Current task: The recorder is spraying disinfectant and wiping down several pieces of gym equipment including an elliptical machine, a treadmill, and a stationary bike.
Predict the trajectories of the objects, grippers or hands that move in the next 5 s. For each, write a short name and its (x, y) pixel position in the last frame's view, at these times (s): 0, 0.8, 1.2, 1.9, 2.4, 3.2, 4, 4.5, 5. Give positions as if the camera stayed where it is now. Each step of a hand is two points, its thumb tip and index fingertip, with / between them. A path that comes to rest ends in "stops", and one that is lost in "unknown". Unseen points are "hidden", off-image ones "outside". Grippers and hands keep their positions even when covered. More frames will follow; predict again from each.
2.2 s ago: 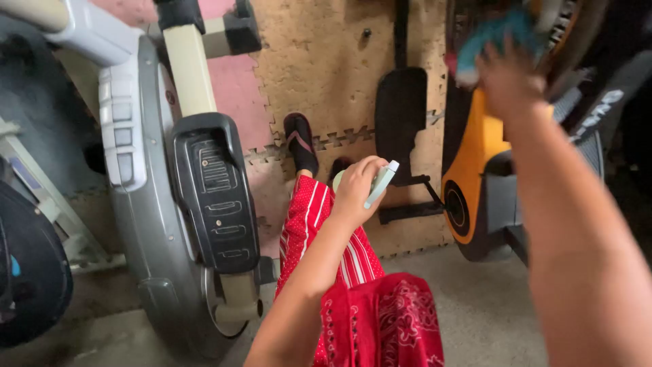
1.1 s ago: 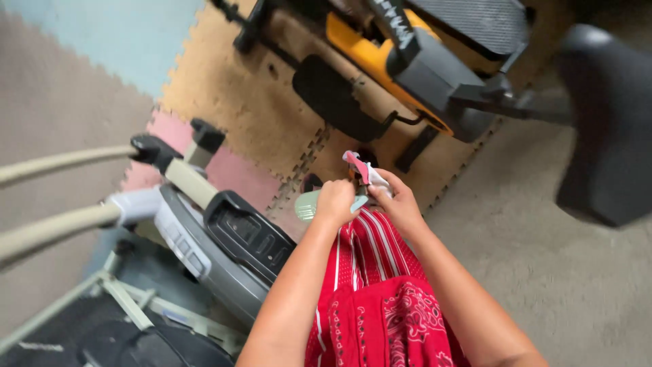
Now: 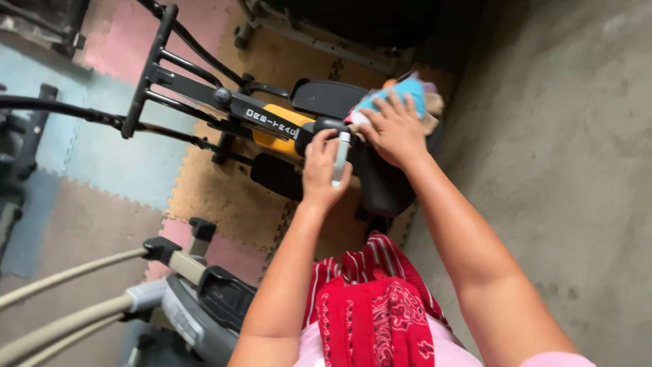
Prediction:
pale green spray bottle: (338, 161) (348, 152) (333, 142) (340, 148) (333, 148) (334, 152) (331, 161) (339, 167) (327, 162)
multicolored cleaning rag: (397, 104) (413, 135) (381, 127) (333, 120) (390, 107) (348, 116) (328, 119) (335, 129) (310, 144)
left hand: (347, 164)/(343, 142) (350, 151)/(344, 129) (342, 140)/(331, 117) (352, 133)/(324, 131) (348, 135)/(316, 132) (351, 137)/(320, 135) (347, 146)/(312, 159) (354, 146)/(318, 155) (355, 139)/(311, 161)
right hand: (362, 126)/(364, 107) (416, 173)/(404, 150) (356, 168)/(339, 121) (325, 112)/(330, 124) (378, 131)/(360, 102) (340, 107)/(360, 116) (322, 145)/(311, 142) (344, 146)/(323, 142) (311, 153)/(311, 141)

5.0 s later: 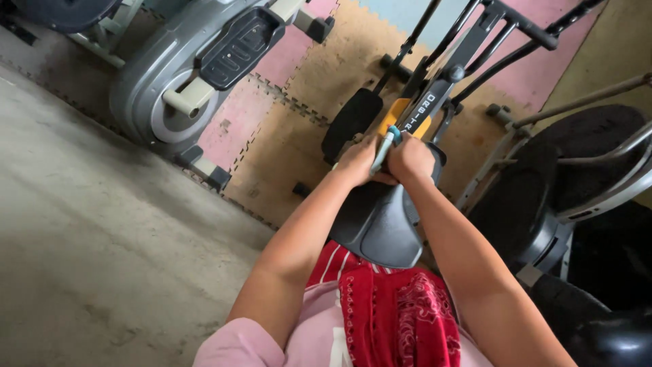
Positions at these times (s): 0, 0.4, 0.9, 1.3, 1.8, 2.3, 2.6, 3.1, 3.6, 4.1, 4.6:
pale green spray bottle: (377, 153) (375, 161) (378, 135) (484, 203) (459, 214) (448, 206) (436, 204) (418, 188) (382, 161) (406, 166) (437, 141)
multicolored cleaning rag: (397, 141) (402, 137) (439, 180) (490, 236) (473, 251) (485, 229) (484, 217) (474, 197) (455, 192) (419, 195) (426, 183)
left hand: (393, 183)/(381, 137) (390, 186)/(391, 147) (392, 120)/(390, 104) (500, 199)/(518, 186) (476, 224)/(479, 200) (457, 215)/(455, 200) (431, 216)/(440, 198) (429, 198)/(438, 196) (398, 181)/(394, 181) (427, 184)/(419, 181) (451, 149)/(459, 147)
right hand: (390, 138)/(399, 142) (395, 131)/(402, 145) (462, 169)/(443, 166) (533, 240)/(513, 215) (482, 249)/(481, 234) (483, 232)/(491, 219) (486, 219)/(490, 209) (476, 202)/(479, 197) (456, 196)/(456, 188) (398, 207)/(404, 191) (409, 192)/(407, 181)

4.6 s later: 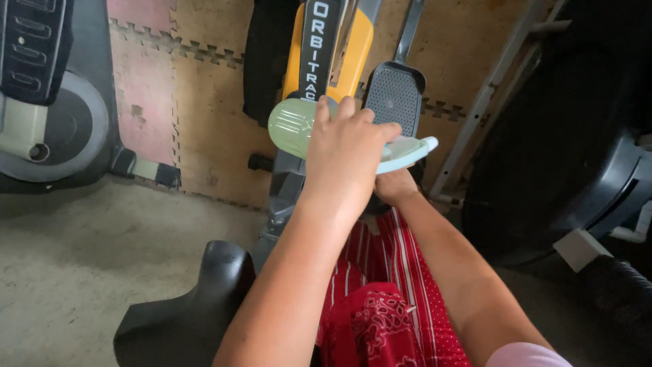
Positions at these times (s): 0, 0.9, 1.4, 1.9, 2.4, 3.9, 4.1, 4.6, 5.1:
pale green spray bottle: (341, 138) (353, 151) (355, 144) (365, 149) (357, 145) (422, 259) (493, 352) outside outside
multicolored cleaning rag: (391, 145) (408, 96) (373, 144) (404, 102) hidden (501, 267) outside outside outside
left hand: (374, 148)/(392, 135) (372, 165)/(401, 135) (373, 158)/(394, 118) (378, 163)/(404, 125) (374, 160)/(397, 117) (433, 273)/(439, 263) outside/(510, 352) outside outside
right hand: (363, 174)/(358, 154) (388, 118)/(392, 87) (344, 178)/(349, 159) (384, 120)/(400, 91) (357, 147)/(363, 141) (513, 284)/(486, 279) outside outside outside

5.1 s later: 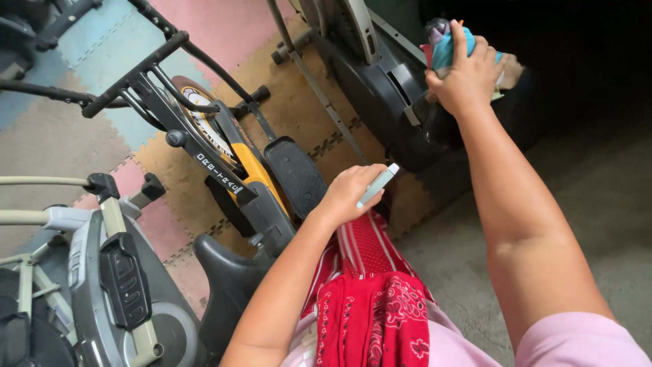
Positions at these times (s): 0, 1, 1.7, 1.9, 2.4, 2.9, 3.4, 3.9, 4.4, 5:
pale green spray bottle: (371, 188) (440, 89) (434, 91) (435, 89) (440, 83) (426, 72) (413, 66) (410, 63) (419, 57) (386, 129)
multicolored cleaning rag: (467, 59) (511, 70) (496, 58) (493, 54) (519, 68) (485, 125) (535, 99) (459, 126) (467, 62) (464, 48)
left hand: (381, 194)/(384, 170) (456, 81)/(441, 62) (469, 100)/(457, 60) (469, 98)/(458, 58) (460, 87)/(453, 55) (435, 78)/(448, 58) (422, 73)/(440, 57) (423, 70)/(435, 54) (432, 56)/(451, 30) (397, 127)/(396, 107)
right hand: (426, 75)/(457, 22) (479, 89)/(496, 50) (499, 54)/(500, 62) (496, 51)/(490, 67) (511, 69)/(522, 52) (455, 152)/(479, 113) (535, 94)/(536, 100) (418, 139)/(449, 108) (429, 74)/(461, 20) (452, 53)/(463, 36)

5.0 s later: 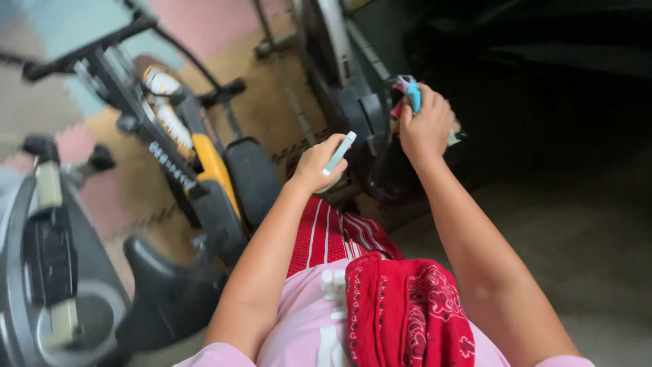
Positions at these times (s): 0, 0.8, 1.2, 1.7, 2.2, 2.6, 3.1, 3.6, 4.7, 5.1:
pale green spray bottle: (334, 161) (287, 169) (273, 155) (273, 144) (271, 136) (272, 144) (295, 158) (310, 180) (310, 149) (334, 114)
multicolored cleaning rag: (416, 102) (302, 129) (352, 125) (332, 76) (346, 101) (323, 70) (352, 122) (380, 181) (340, 153) (351, 94)
left hand: (344, 161)/(347, 142) (295, 168)/(290, 155) (282, 155)/(276, 143) (283, 144)/(278, 132) (283, 135)/(276, 123) (284, 144)/(279, 131) (305, 161)/(302, 147) (317, 187)/(318, 171) (313, 155)/(315, 138) (339, 118)/(338, 106)
right hand: (404, 104)/(416, 91) (300, 129)/(296, 131) (351, 150)/(352, 135) (339, 95)/(327, 79) (343, 118)/(337, 99) (324, 87)/(315, 71) (348, 140)/(342, 119) (372, 191)/(386, 174) (341, 161)/(354, 142) (348, 100)/(346, 91)

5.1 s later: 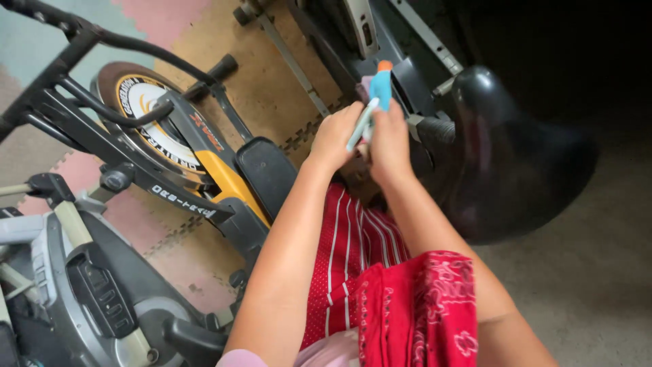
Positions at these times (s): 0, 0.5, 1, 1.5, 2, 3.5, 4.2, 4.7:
pale green spray bottle: (357, 127) (368, 118) (393, 103) (399, 90) (398, 82) (399, 80) (427, 82) (423, 83)
multicolored cleaning rag: (377, 98) (406, 74) outside (420, 68) (368, 15) (393, 52) (424, 95) (437, 125)
left hand: (365, 131)/(361, 116) (384, 125)/(397, 100) (404, 96)/(398, 70) (404, 78)/(398, 67) (405, 77)/(402, 65) (407, 73)/(404, 58) (432, 76)/(436, 62) (430, 78)/(433, 63)
right hand: (376, 109)/(369, 93) (435, 84)/(419, 66) outside (427, 91)/(415, 72) (376, 35)/(368, 8) (411, 76)/(389, 61) (428, 116)/(422, 101) (439, 134)/(436, 125)

